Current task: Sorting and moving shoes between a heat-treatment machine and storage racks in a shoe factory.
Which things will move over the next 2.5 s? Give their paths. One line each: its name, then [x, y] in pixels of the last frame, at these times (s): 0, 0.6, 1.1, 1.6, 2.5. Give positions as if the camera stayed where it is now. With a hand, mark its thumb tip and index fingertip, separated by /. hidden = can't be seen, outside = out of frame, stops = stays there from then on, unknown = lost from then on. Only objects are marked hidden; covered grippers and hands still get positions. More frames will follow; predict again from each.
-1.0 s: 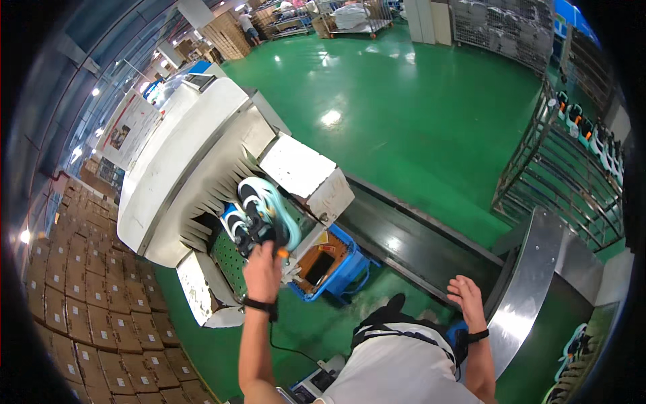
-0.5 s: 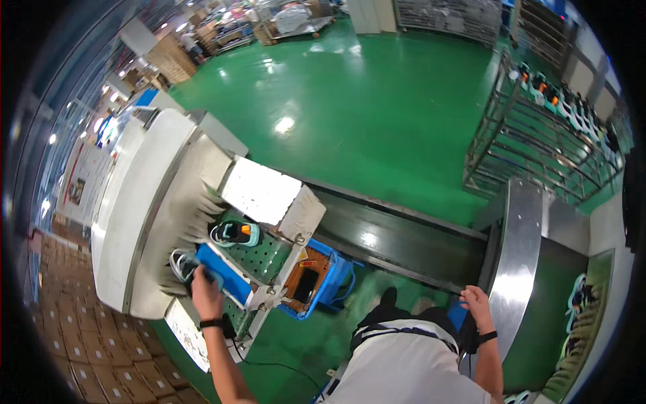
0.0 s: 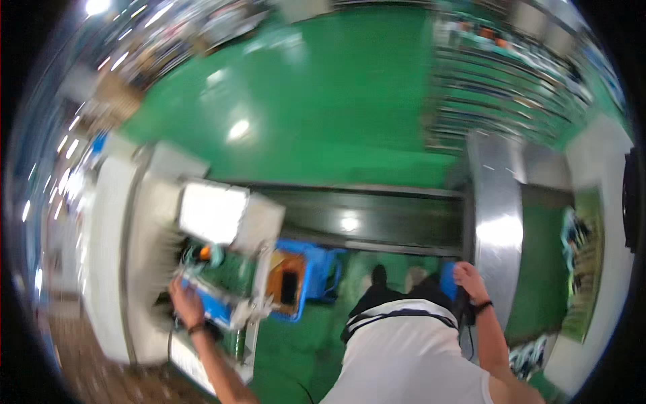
black, white and mint sneaker: hidden [566, 240] [566, 240] [564, 235] [563, 224]
black and mint sneaker with orange tag: [570, 237] [570, 237] [570, 237] [570, 237] [565, 199]
left hand: [188, 290]/[177, 280] [171, 246]/[167, 244] [390, 261]/[389, 250] [409, 246]/[401, 239] [380, 260]/[378, 253]
right hand: [451, 268]/[449, 268] [475, 271]/[473, 273] [552, 248]/[557, 246] [562, 247]/[564, 245] [552, 217]/[555, 212]

